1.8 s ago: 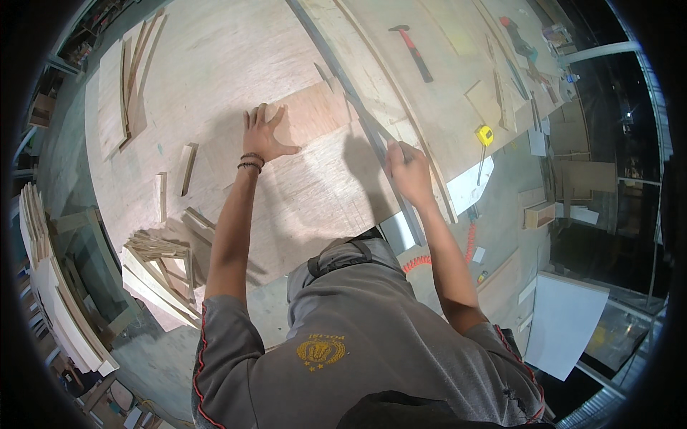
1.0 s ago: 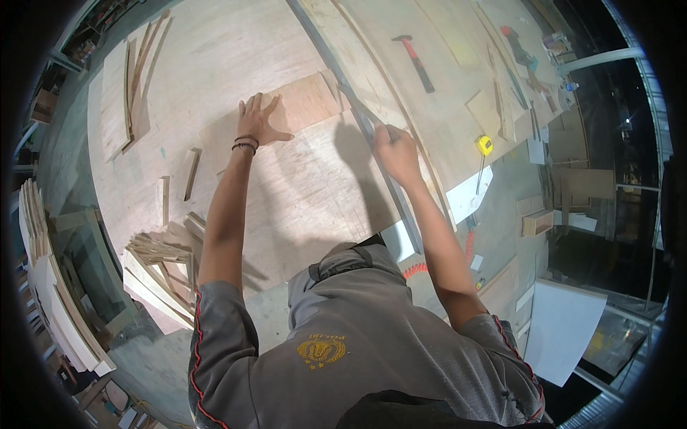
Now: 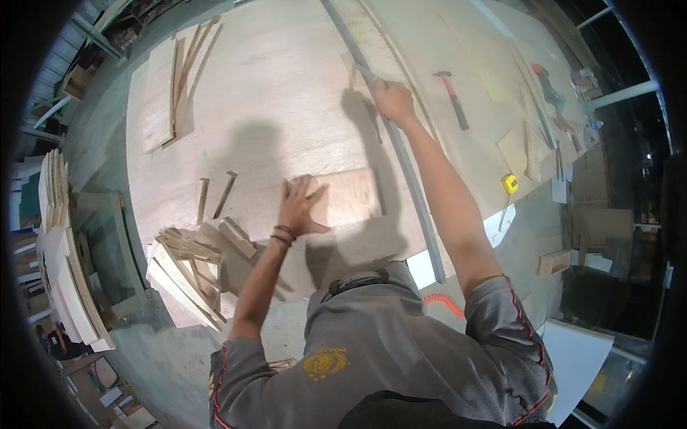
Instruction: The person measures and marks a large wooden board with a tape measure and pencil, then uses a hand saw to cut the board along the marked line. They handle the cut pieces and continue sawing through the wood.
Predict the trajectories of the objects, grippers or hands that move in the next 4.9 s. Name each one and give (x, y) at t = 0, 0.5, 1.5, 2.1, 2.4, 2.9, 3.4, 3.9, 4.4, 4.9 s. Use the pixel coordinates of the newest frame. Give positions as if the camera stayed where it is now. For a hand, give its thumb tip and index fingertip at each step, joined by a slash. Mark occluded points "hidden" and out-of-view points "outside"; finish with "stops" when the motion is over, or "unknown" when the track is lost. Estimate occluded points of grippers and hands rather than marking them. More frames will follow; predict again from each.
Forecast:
rectangular plywood board: (317, 201) (348, 210) (345, 206) (333, 174) (331, 168) (330, 158) (325, 146) (319, 133) (311, 127) (318, 202)
long metal blade tool: (368, 75) (303, 174) (436, 224) (427, 195) (423, 188) (416, 173) (410, 157) (403, 144) (394, 119) (373, 81)
short plywood strip: (350, 69) (248, 166) (231, 208) stops
short plywood strip: hidden hidden hidden hidden hidden hidden hidden hidden (368, 100) (354, 73)
left hand: (328, 228)/(323, 186) (372, 234)/(355, 195) (366, 230)/(356, 187) (353, 200)/(345, 156) (351, 195)/(343, 152) (348, 186)/(339, 142) (342, 171)/(335, 129) (336, 160)/(328, 117) (327, 155)/(319, 111) (335, 229)/(328, 185)
right hand: (375, 83)/(378, 92) (321, 187)/(331, 198) (450, 246)/(445, 262) (440, 211)/(435, 229) (435, 205)/(430, 218) (429, 192)/(426, 201) (421, 174)/(420, 180) (412, 158)/(411, 165) (403, 130)/(404, 133) (381, 86)/(386, 95)

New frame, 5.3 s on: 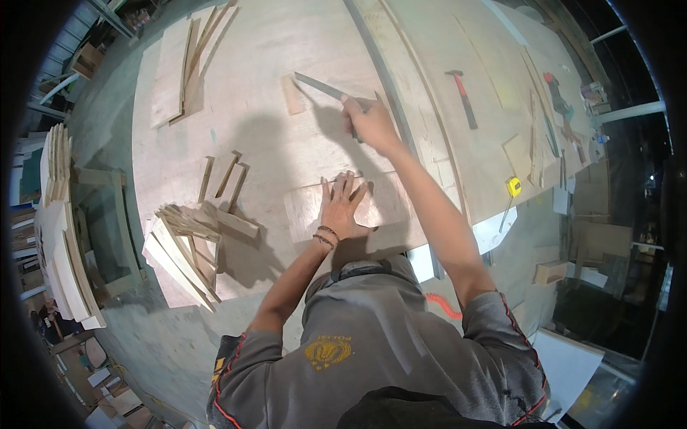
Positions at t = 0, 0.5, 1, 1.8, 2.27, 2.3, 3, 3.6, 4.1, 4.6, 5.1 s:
rectangular plywood board: (343, 206) (357, 189) (359, 189) (358, 177) (354, 159) (353, 158) (347, 141) (343, 127) (339, 115) (307, 138) (328, 201)
long metal blade tool: (327, 90) (434, 208) (441, 225) (440, 211) (436, 194) (435, 192) (427, 169) (425, 152) (416, 137) (398, 88) (320, 100)
short plywood strip: (292, 94) (262, 109) stops
short plywood strip: hidden hidden hidden hidden hidden hidden hidden hidden (389, 108) (374, 72) (335, 92)
left hand: (370, 230)/(366, 183) (369, 219)/(361, 172) (367, 218)/(359, 171) (365, 207)/(357, 160) (360, 189)/(351, 142) (360, 188)/(350, 141) (354, 170)/(345, 124) (349, 155)/(341, 108) (343, 142)/(336, 95) (311, 167)/(303, 118) (354, 226)/(340, 179)
right hand: (344, 98)/(348, 119) (452, 235)/(442, 252) (452, 245)/(445, 258) (452, 232)/(445, 248) (447, 211)/(440, 228) (447, 210)/(439, 227) (440, 187)/(433, 204) (433, 166)/(428, 177) (424, 151)/(423, 157) (404, 99)/(405, 107) (332, 107)/(337, 125)

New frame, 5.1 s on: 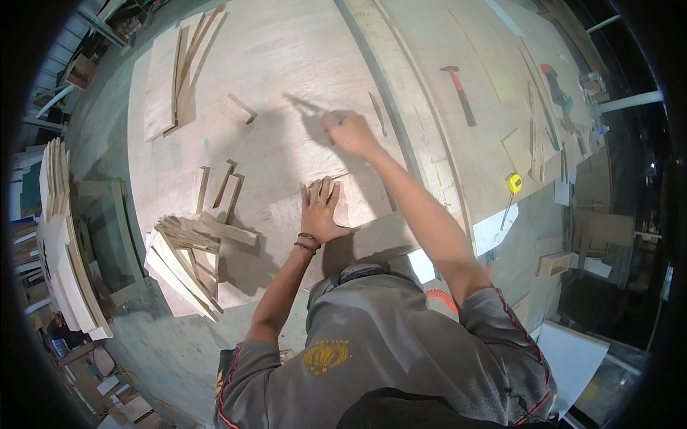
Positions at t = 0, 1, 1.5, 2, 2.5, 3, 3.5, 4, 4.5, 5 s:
rectangular plywood board: (325, 207) (367, 182) (364, 179) (359, 159) (353, 149) (348, 139) (340, 128) (333, 117) (315, 145) (335, 195)
long metal blade tool: (309, 106) (438, 228) (438, 223) (434, 205) (429, 189) (424, 174) (417, 158) (412, 144) (394, 98) (340, 85)
short plywood strip: (329, 96) (247, 162) stops
short plywood strip: hidden hidden hidden hidden hidden hidden hidden (381, 108) (366, 76) (319, 69)
left hand: (352, 230)/(336, 184) (369, 211)/(364, 168) (368, 209)/(365, 166) (361, 190)/(358, 146) (358, 179)/(355, 135) (354, 168)/(350, 124) (351, 156)/(346, 111) (346, 142)/(340, 99) (328, 176)/(321, 130) (328, 229)/(324, 180)
right hand: (322, 113)/(329, 131) (452, 250)/(444, 253) (449, 242)/(446, 245) (442, 221)/(440, 225) (439, 206)/(436, 212) (435, 191)/(431, 199) (428, 175)/(426, 182) (421, 158)/(419, 166) (403, 110)/(405, 116) (348, 96)/(355, 101)

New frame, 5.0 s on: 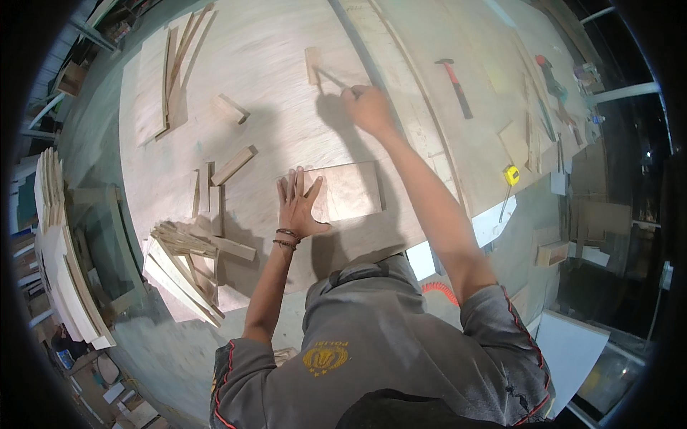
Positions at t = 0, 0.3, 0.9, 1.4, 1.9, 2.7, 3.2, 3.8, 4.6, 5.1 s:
rectangular plywood board: (333, 193) (331, 197) (363, 178) (362, 174) (356, 152) (344, 129) (336, 116) (320, 139) (352, 199) (375, 189)
long metal blade tool: (335, 80) (292, 131) (434, 214) (437, 213) (430, 191) (419, 165) (412, 145) (386, 83) (328, 168) (437, 225)
short plywood strip: (312, 65) (252, 125) (247, 134) stops
short plywood strip: hidden hidden hidden hidden hidden hidden (388, 111) (362, 64) (275, 126) (294, 136)
left hand: (327, 227)/(321, 178) (322, 223)/(316, 178) (358, 211)/(347, 171) (356, 207)/(347, 164) (348, 185)/(337, 143) unknown
right hand: (343, 92)/(350, 96) (311, 143)/(317, 148) (450, 241)/(444, 247) (451, 236)/(444, 242) (441, 212)/(436, 216) (430, 183)/(427, 189) (423, 161)/(421, 169) (395, 93)/(396, 100) (354, 186)/(357, 191) (450, 247)/(445, 253)

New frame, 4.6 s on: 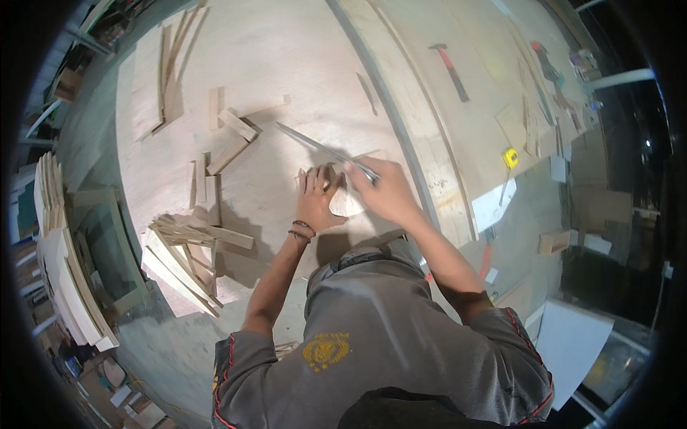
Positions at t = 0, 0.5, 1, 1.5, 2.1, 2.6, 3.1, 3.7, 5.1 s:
rectangular plywood board: (349, 184) (371, 174) (368, 167) (355, 138) (349, 125) (342, 113) (336, 100) (317, 120) (274, 218)
long metal blade tool: (322, 149) (435, 206) (437, 205) (424, 172) (420, 157) (411, 140) (408, 124) (385, 79) (266, 149)
short plywood strip: hidden hidden hidden hidden hidden hidden (371, 91) (355, 62) (242, 147)
left hand: (344, 218)/(339, 175) (365, 207)/(359, 164) (362, 201)/(355, 159) (350, 171)/(345, 130) (343, 157)/(337, 115) (337, 142)/(330, 101) (331, 130)/(324, 88) (313, 153)/(305, 109) (260, 233)/(270, 218)
right hand: (348, 165)/(352, 172) (450, 228)/(445, 235) (452, 226)/(446, 234) (437, 195)/(434, 200) (433, 176)/(430, 180) (423, 157)/(421, 162) (416, 136)/(416, 142) (397, 90)/(400, 93) (286, 154)/(297, 167)

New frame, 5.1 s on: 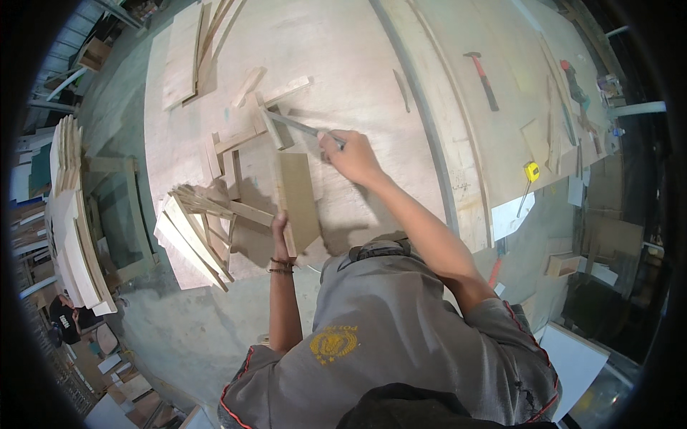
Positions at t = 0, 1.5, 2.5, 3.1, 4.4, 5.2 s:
rectangular plywood board: (297, 199) (394, 156) (387, 130) (381, 118) (361, 88) (361, 174)
long metal blade tool: (303, 128) (453, 200) (448, 174) (445, 156) (416, 67) (323, 86)
short plywood strip: hidden hidden hidden hidden (392, 49) (311, 65)
left hand: (282, 212)/(293, 199) (384, 188)/(373, 155) (383, 162)/(372, 131) (377, 148)/(367, 116) (351, 114)/(345, 71) (349, 205)/(333, 159)
right hand: (323, 135)/(330, 150) (463, 228)/(455, 231) (457, 199)/(453, 201) (457, 177)/(452, 185) (427, 80)/(428, 89) (339, 94)/(346, 103)

